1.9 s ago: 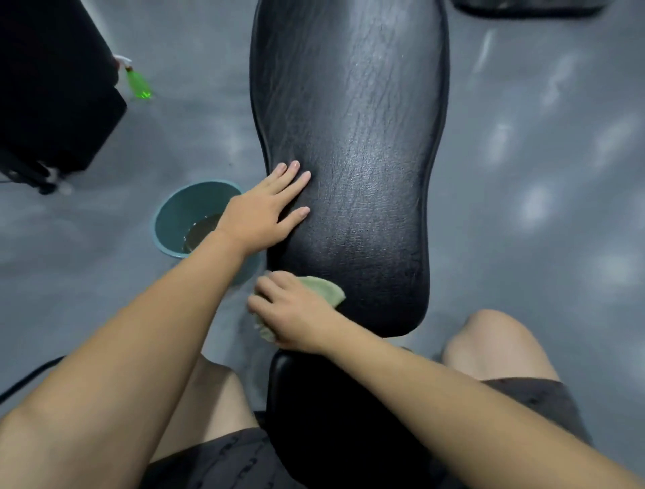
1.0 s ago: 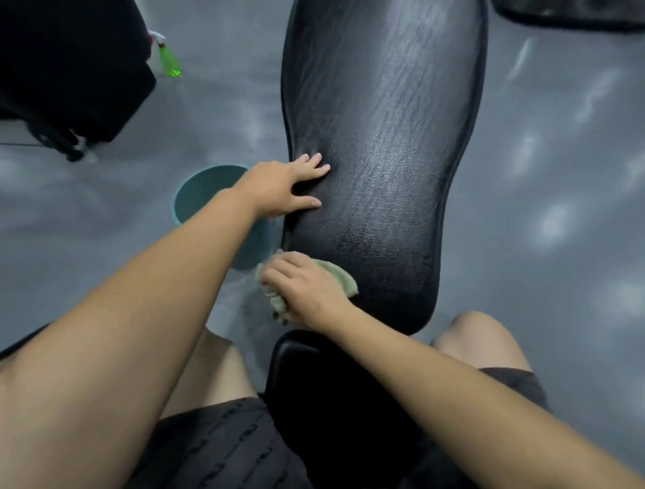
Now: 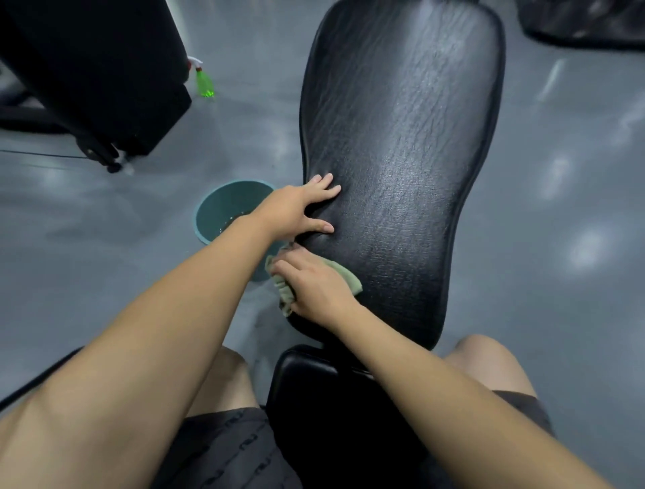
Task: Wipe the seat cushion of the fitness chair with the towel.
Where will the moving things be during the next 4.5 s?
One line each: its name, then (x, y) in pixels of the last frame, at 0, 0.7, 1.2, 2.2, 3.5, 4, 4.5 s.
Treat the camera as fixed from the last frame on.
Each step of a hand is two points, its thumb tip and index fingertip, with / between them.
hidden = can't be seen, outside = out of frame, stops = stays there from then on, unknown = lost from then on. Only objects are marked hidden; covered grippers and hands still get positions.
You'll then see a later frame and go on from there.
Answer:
light green towel: (312, 278) (364, 276) (349, 275) (414, 302) (315, 261) (416, 264) (310, 243)
left hand: (332, 228)/(339, 183) (332, 225)/(339, 185) (323, 213)/(337, 186) (328, 216)/(336, 186) (324, 213)/(339, 186) (327, 213)/(337, 185) (272, 268)/(272, 273)
right hand: (293, 291)/(278, 274) (355, 282)/(349, 269) (349, 290)/(335, 270) (404, 312)/(401, 293) (298, 265)/(290, 251) (416, 275)/(408, 260) (295, 253)/(290, 247)

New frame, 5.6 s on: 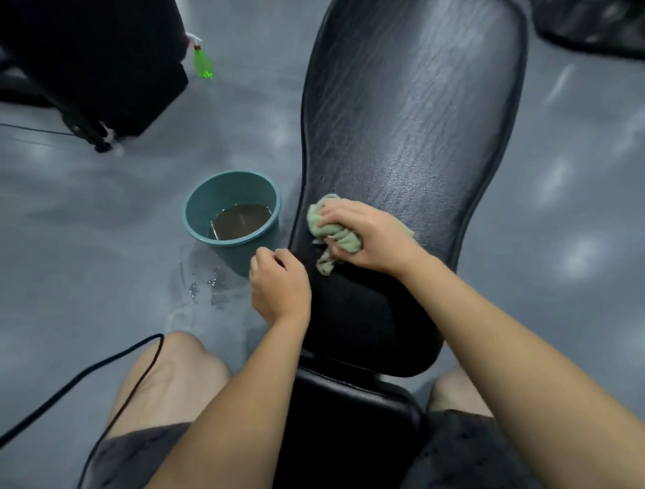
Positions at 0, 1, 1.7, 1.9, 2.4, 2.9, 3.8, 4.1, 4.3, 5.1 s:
light green towel: (335, 232) (398, 234) (321, 199) (411, 228) (329, 194) (434, 216) (424, 214) (335, 159) (304, 154) (310, 157)
left hand: (273, 253)/(277, 266) (274, 255)/(279, 267) (285, 252)/(284, 261) (281, 253)/(283, 260) (294, 217)/(288, 223) (292, 214)/(292, 223) (304, 191)/(300, 197) (303, 182)/(297, 188) (296, 185)/(293, 188) (289, 177)/(292, 186)
right hand: (329, 243)/(324, 224) (394, 241)/(389, 224) (310, 210)/(305, 193) (407, 234)/(404, 218) (300, 190)/(305, 181) (428, 217)/(426, 204) (421, 214)/(418, 201) (320, 166)/(315, 157) (291, 162)/(283, 157) (292, 161)/(285, 158)

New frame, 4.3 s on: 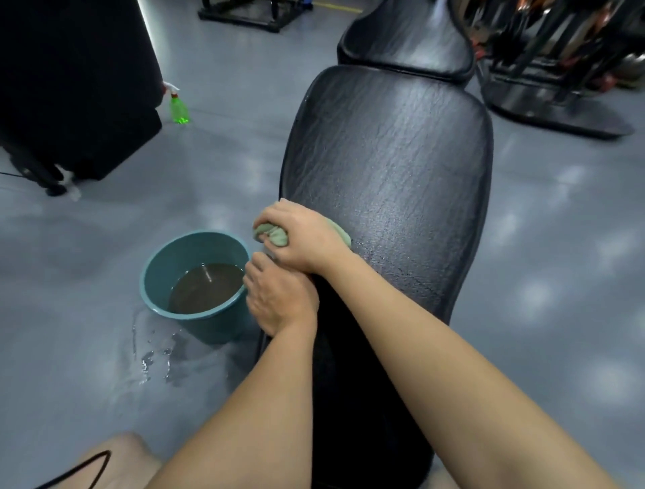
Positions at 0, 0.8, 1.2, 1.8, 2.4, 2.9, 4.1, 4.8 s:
light green towel: (282, 234) (288, 238) (353, 265) (287, 228) (417, 274) (281, 225) (345, 228) (264, 213)
left hand: (272, 264)/(268, 265) (265, 257)/(268, 264) (279, 245)/(277, 267) (269, 252)/(272, 263) stops
right hand: (267, 244)/(258, 236) (269, 242)/(261, 238) (353, 263)/(348, 251) (264, 225)/(265, 220) (409, 274)/(411, 261) (260, 226)/(261, 222) (346, 231)/(335, 220) (255, 217)/(246, 210)

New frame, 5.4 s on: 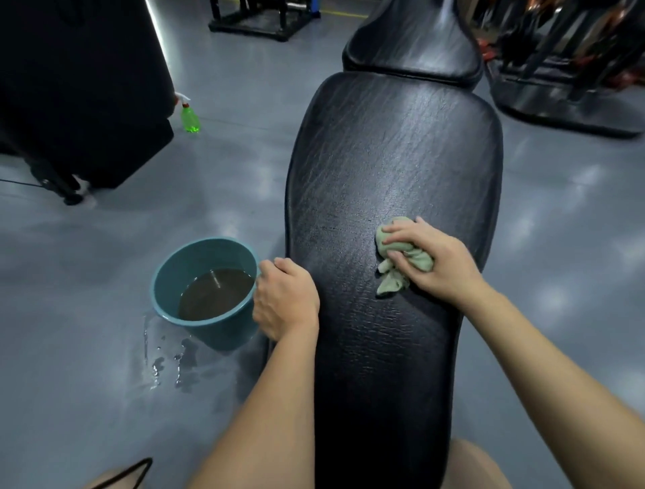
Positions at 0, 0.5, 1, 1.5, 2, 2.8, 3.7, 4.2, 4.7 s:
light green towel: (401, 255) (284, 232) (387, 251) (295, 218) (411, 251) (400, 253) (293, 201) (447, 260) (278, 206)
left hand: (276, 259)/(276, 271) (276, 260)/(276, 270) (274, 259)/(274, 271) (275, 259)/(274, 270) (276, 259)/(276, 271) (280, 259)/(279, 272) (274, 222)/(272, 233) (274, 224)/(273, 233) (265, 223)/(268, 234)
right hand: (391, 252)/(387, 243) (274, 234)/(270, 223) (379, 253)/(376, 241) (290, 219)/(285, 206) (403, 245)/(400, 231) (402, 257)/(391, 238) (293, 203)/(281, 189) (440, 265)/(436, 237) (280, 215)/(267, 198)

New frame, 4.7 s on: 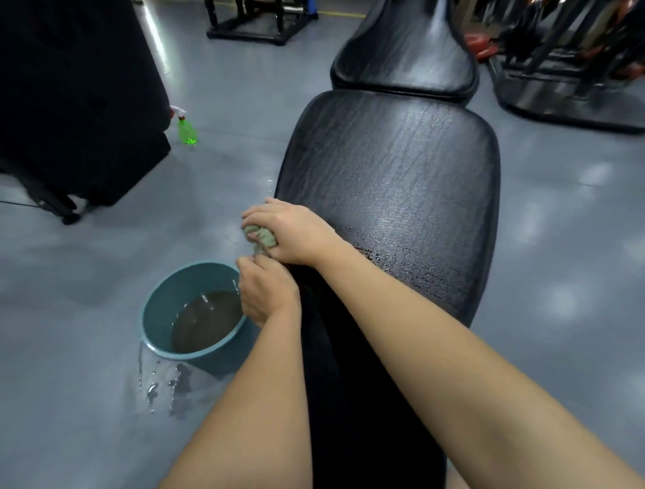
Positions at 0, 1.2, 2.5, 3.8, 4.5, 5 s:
light green towel: (262, 238) (266, 227) (273, 219) (317, 224) (317, 220) (310, 222)
left hand: (248, 258)/(254, 267) (256, 250)/(256, 256) (265, 245)/(264, 255) stops
right hand: (264, 248)/(250, 230) (256, 230)/(247, 218) (269, 224)/(261, 210) (317, 227)/(309, 209) (314, 220)/(304, 206) (312, 232)/(304, 215)

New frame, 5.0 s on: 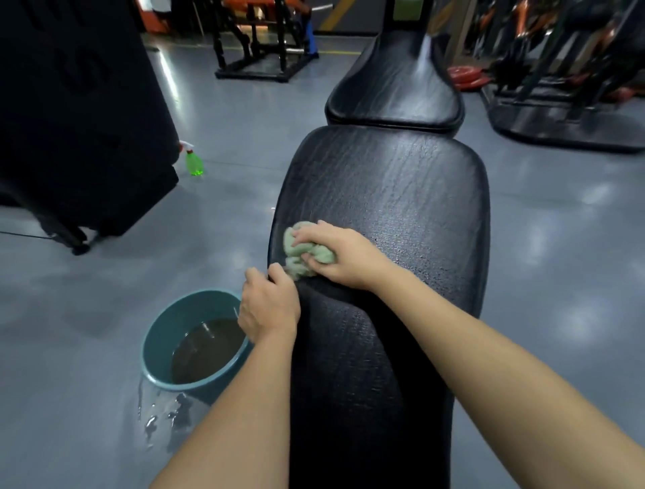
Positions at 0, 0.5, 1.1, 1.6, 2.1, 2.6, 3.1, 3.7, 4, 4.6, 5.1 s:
light green towel: (305, 250) (401, 270) (274, 213) (418, 262) (281, 206) (331, 237) (368, 228) (337, 226) (451, 242) (259, 195) (443, 215)
left hand: (265, 269)/(263, 285) (269, 245)/(257, 255) (273, 238)/(262, 252) (271, 237)/(262, 252) (271, 240)/(264, 252) (270, 237)/(264, 253) (272, 238)/(264, 251) (271, 236)/(260, 252) (273, 237)/(263, 248) (275, 236)/(266, 240) (282, 232)/(270, 240)
right hand: (308, 259)/(299, 243) (399, 268)/(394, 257) (271, 217)/(264, 208) (420, 271)/(412, 251) (284, 210)/(272, 198) (336, 247)/(320, 227) (369, 230)/(355, 219) (341, 239)/(330, 222) (455, 243)/(442, 231) (255, 193)/(251, 186) (448, 221)/(437, 204)

